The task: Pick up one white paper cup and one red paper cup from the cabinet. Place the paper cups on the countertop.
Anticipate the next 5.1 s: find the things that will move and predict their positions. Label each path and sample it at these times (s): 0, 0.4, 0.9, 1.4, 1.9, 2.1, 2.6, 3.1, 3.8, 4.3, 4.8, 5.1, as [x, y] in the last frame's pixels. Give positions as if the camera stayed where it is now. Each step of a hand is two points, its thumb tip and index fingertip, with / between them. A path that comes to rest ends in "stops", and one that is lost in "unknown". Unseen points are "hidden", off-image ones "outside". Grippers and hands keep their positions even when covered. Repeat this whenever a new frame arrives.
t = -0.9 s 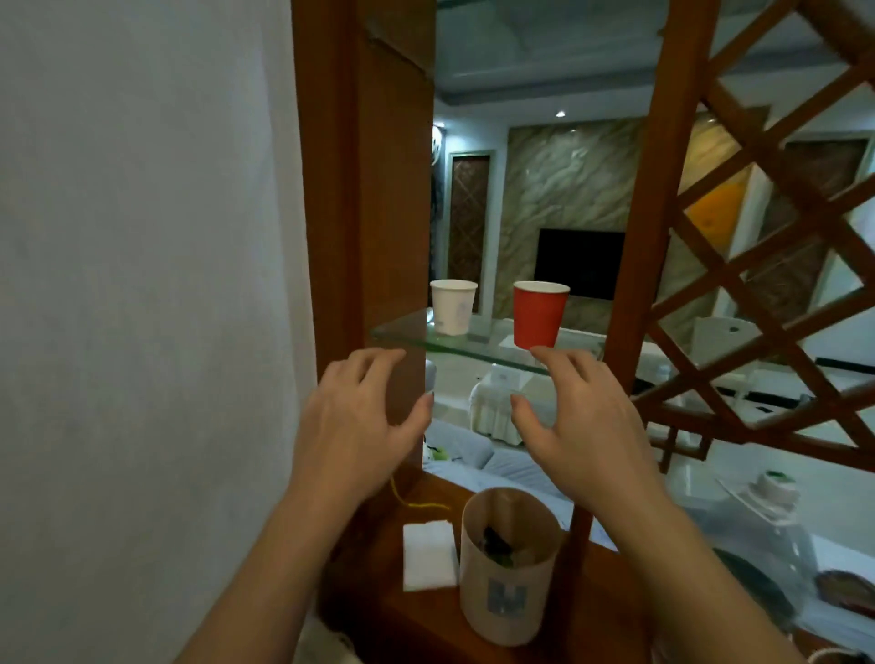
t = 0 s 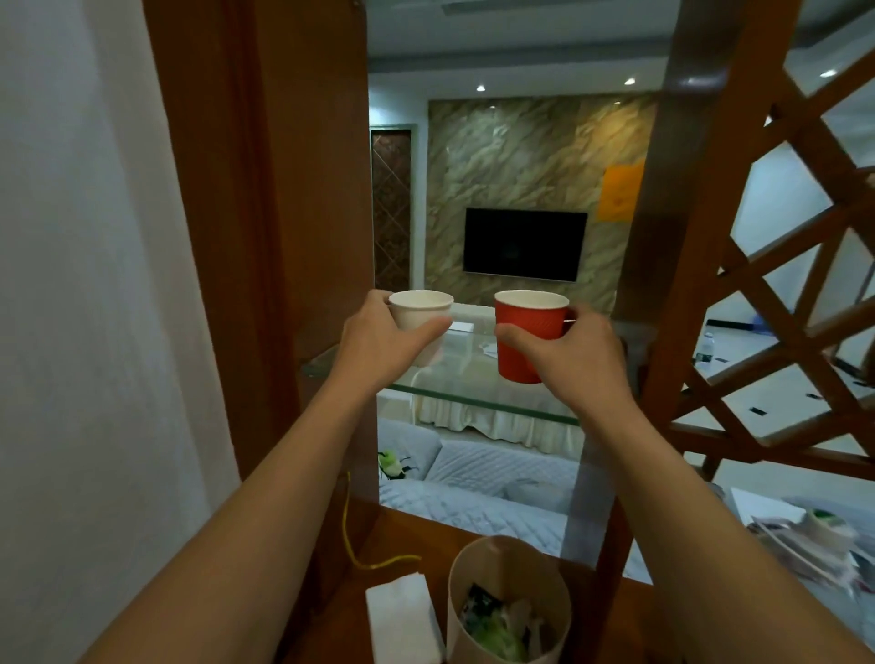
white paper cup: [420, 326] [382, 343] outside hidden hidden hidden hidden hidden hidden hidden hidden hidden
red paper cup: [529, 335] [525, 349] [427, 609] hidden hidden hidden hidden hidden hidden hidden hidden hidden
left hand: [450, 319]/[404, 299] [414, 337]/[372, 307] outside/[80, 630] unknown
right hand: [497, 328]/[546, 305] [497, 343]/[540, 308] [396, 632]/[430, 514] unknown

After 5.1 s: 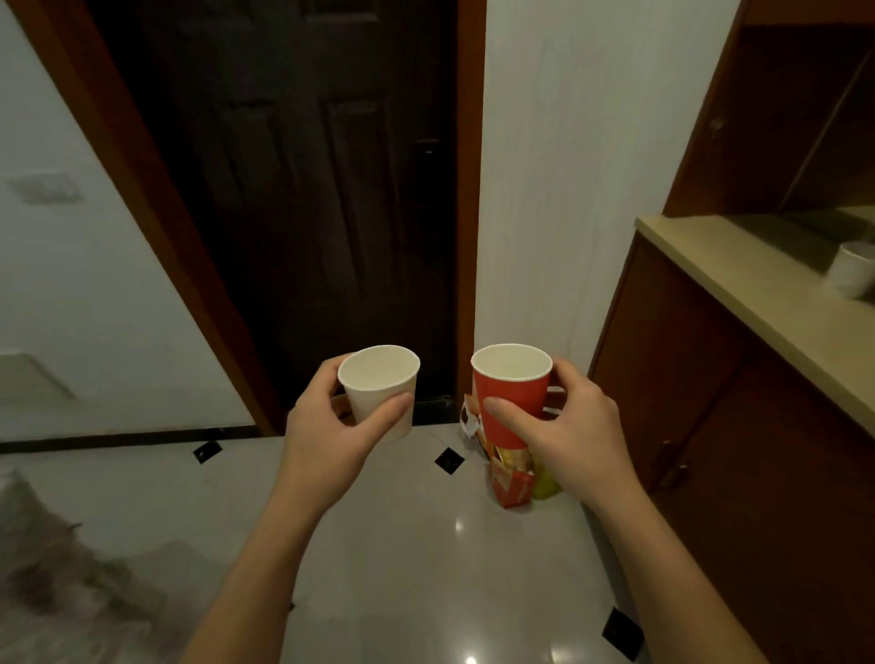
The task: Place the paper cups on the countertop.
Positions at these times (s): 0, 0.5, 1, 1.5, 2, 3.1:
white paper cup: [380, 390] [394, 273] [464, 196] [624, 190] [728, 194] [743, 203]
red paper cup: [510, 394] [476, 280] [527, 209] [687, 207] [774, 220] [789, 219]
left hand: [407, 405]/[372, 354] [410, 276]/[389, 254] [471, 197]/[469, 187] [628, 195]/[633, 183] [729, 202]/[737, 186] [711, 221]/[721, 205]
right hand: [492, 408]/[526, 352] [460, 279]/[488, 261] [512, 205]/[543, 199] [667, 202]/[715, 197] [750, 214]/[802, 215] [750, 242]/[787, 243]

